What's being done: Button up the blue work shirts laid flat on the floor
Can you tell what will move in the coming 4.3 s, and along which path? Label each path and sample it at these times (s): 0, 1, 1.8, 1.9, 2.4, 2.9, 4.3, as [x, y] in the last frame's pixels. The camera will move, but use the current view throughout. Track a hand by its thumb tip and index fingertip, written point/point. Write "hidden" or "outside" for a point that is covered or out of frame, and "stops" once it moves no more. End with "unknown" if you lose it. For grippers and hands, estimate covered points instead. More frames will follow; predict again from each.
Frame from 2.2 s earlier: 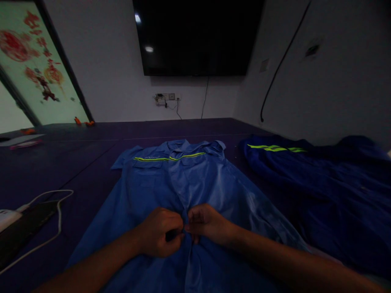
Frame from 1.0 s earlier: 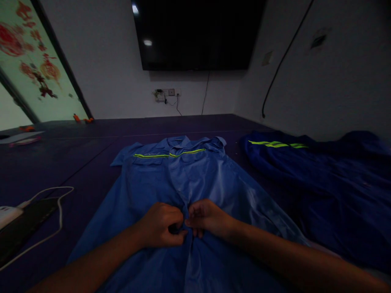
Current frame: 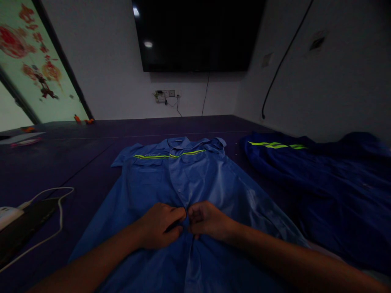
right hand: [187, 234]/[189, 226] [188, 235]/[189, 226] [185, 240]/[189, 226] [186, 240]/[189, 226] [189, 243]/[188, 226] [191, 242]/[190, 228] [192, 241]/[189, 229]

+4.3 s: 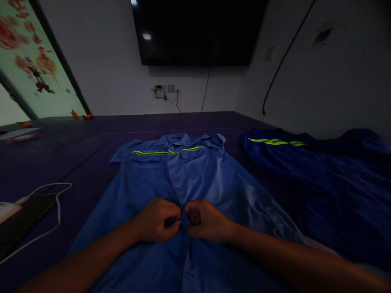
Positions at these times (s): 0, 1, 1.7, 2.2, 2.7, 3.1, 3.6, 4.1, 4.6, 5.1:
left hand: [178, 222]/[174, 227] [178, 221]/[173, 227] [183, 220]/[171, 229] [190, 256]/[173, 251] [184, 243]/[172, 246] [183, 239]/[175, 243] [183, 242]/[173, 245] [183, 239]/[174, 241] [175, 272]/[180, 263] [164, 290]/[165, 291]
right hand: [191, 236]/[188, 224] [191, 234]/[189, 223] [188, 213]/[190, 208] [189, 196]/[193, 192] [187, 254]/[188, 248] [187, 252]/[190, 249] [189, 249]/[193, 257] [183, 251]/[188, 245] [185, 262]/[186, 233] [185, 244]/[204, 244]

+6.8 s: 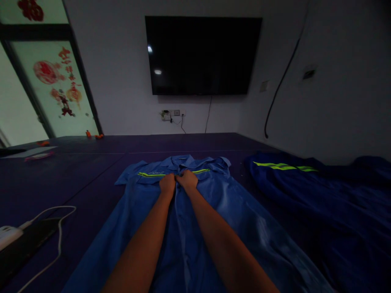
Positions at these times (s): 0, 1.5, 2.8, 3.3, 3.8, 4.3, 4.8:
right hand: [177, 176]/[181, 178] [183, 174]/[181, 170] [179, 173]/[177, 170] [180, 171]/[177, 172] stops

